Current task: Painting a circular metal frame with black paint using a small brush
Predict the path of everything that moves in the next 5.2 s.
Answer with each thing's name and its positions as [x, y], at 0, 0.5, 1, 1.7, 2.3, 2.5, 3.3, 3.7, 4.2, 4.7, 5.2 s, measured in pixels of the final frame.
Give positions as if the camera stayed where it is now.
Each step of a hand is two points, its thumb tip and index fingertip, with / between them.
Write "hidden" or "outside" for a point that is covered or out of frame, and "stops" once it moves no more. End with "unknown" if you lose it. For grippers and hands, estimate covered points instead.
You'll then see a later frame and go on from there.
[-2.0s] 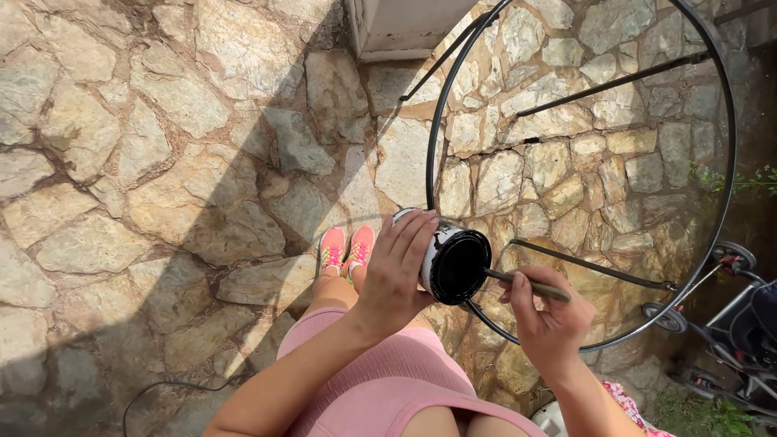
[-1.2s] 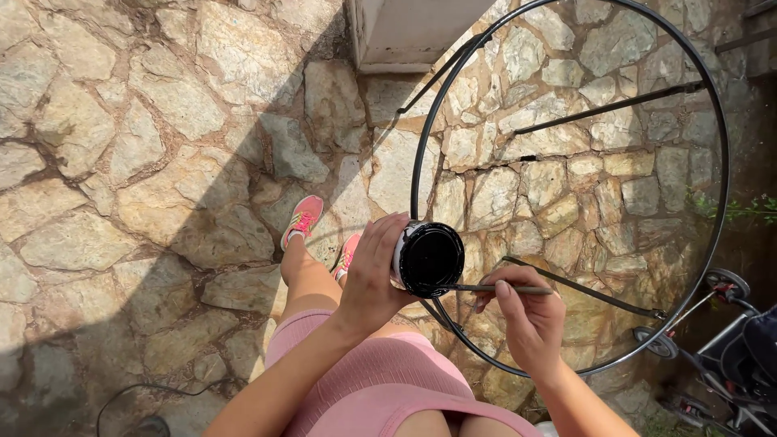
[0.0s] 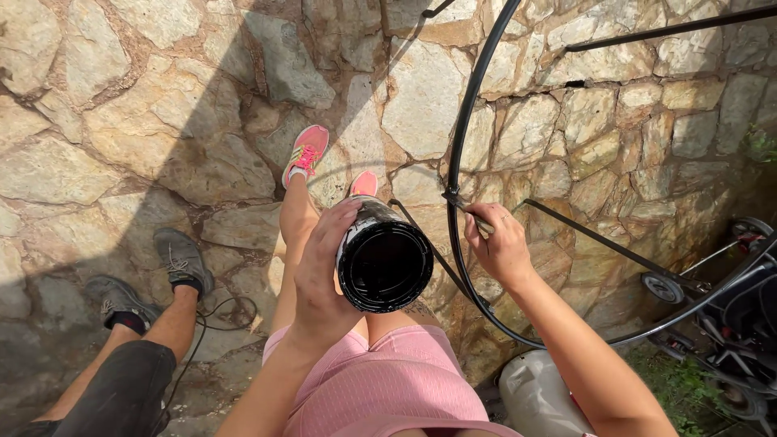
open can of black paint: [382, 259] [382, 277] [416, 278] [378, 222] [318, 83] [303, 45] [308, 2] outside outside outside [440, 9]
small paintbrush: [469, 211] [540, 63] [485, 179] [517, 67] [514, 66] [508, 81] [531, 26] [557, 96] [501, 108] [557, 125] [583, 10]
left hand: [387, 262]/[356, 215] [386, 286]/[351, 239] [422, 290]/[394, 235] [375, 225]/[349, 177] [319, 90]/[289, 15] [309, 58]/outside [312, 20]/outside [341, 5]/outside [380, 6]/outside [414, 13]/outside [429, 31]/outside
right hand: [471, 211]/[469, 207] [557, 66]/[544, 69] [502, 178]/[491, 177] [517, 72]/[516, 69] [518, 63]/[518, 63] [507, 87]/[506, 80] [532, 32]/[532, 25] [563, 94]/[553, 104] [517, 96]/[502, 103] [594, 119]/[577, 122] outside/[591, 8]

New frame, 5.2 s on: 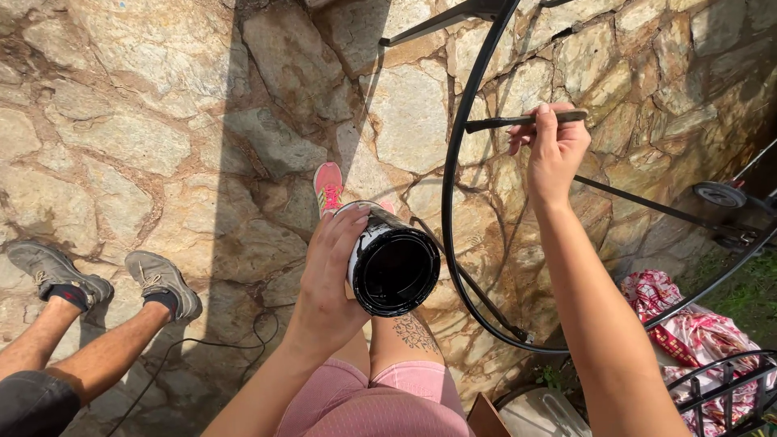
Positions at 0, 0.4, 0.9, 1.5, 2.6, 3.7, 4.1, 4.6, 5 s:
open can of black paint: [391, 262] [391, 254] [380, 253] [347, 259] [289, 288] [300, 300] [340, 333] [391, 377] [403, 398]
small paintbrush: [526, 120] [541, 61] [506, 125] [465, 178] [456, 45] [462, 260] [489, 157] [529, 203] [498, 224]
left hand: [389, 264]/[365, 217] [387, 263]/[365, 215] [373, 262]/[352, 212] [346, 269]/[315, 217] [290, 292]/[248, 251] [298, 303]/[260, 265] [342, 336]/[299, 303] [397, 380]/[355, 351] [410, 398]/[369, 374]
right hand: [546, 105]/[533, 115] [549, 64]/[538, 66] [513, 112]/[509, 121] [461, 174]/[465, 166] [470, 75]/[477, 75] [468, 260]/[466, 249] [489, 158]/[489, 157] [539, 206]/[530, 197] unknown

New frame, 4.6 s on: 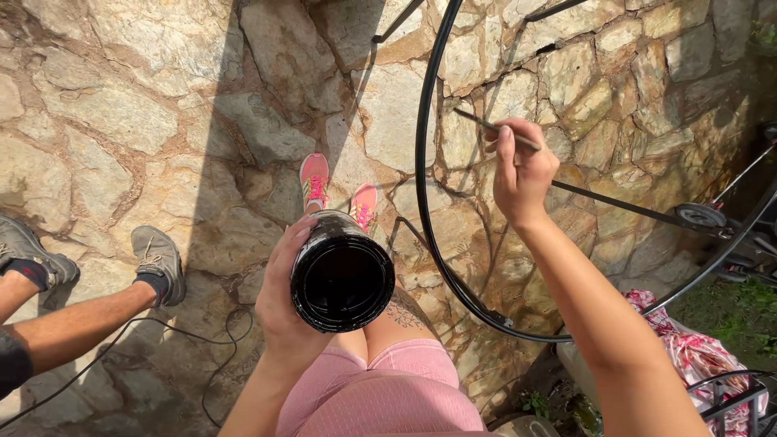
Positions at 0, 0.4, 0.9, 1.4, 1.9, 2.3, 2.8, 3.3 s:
open can of black paint: [341, 276] [355, 305] [366, 310] [374, 320] [374, 317] [380, 328] [425, 353] [398, 345]
small paintbrush: [497, 130] [467, 157] [436, 186] [439, 171] [444, 156] [492, 312] [558, 347] [560, 417]
left hand: [349, 285]/[302, 237] [364, 311]/[318, 270] [373, 314]/[329, 276] [383, 326]/[341, 282] [386, 323]/[335, 284] [395, 340]/[343, 293] [453, 382]/[404, 315] [418, 386]/[390, 307]

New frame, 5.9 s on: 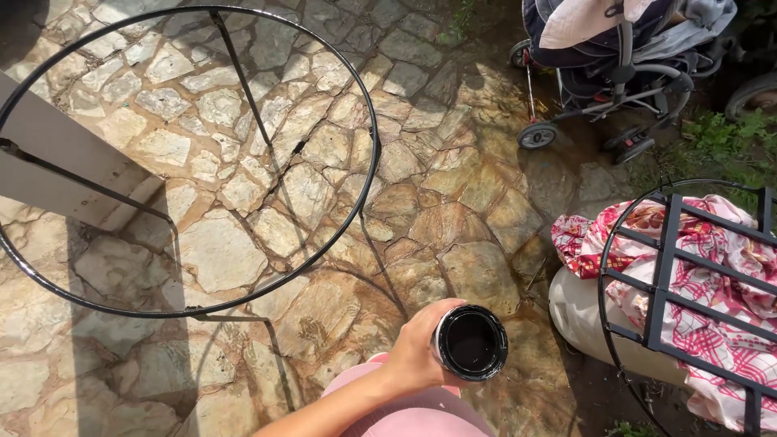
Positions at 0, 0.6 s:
open can of black paint: [469, 342] [439, 396]
left hand: [473, 378]/[463, 307] [479, 391]/[406, 398]

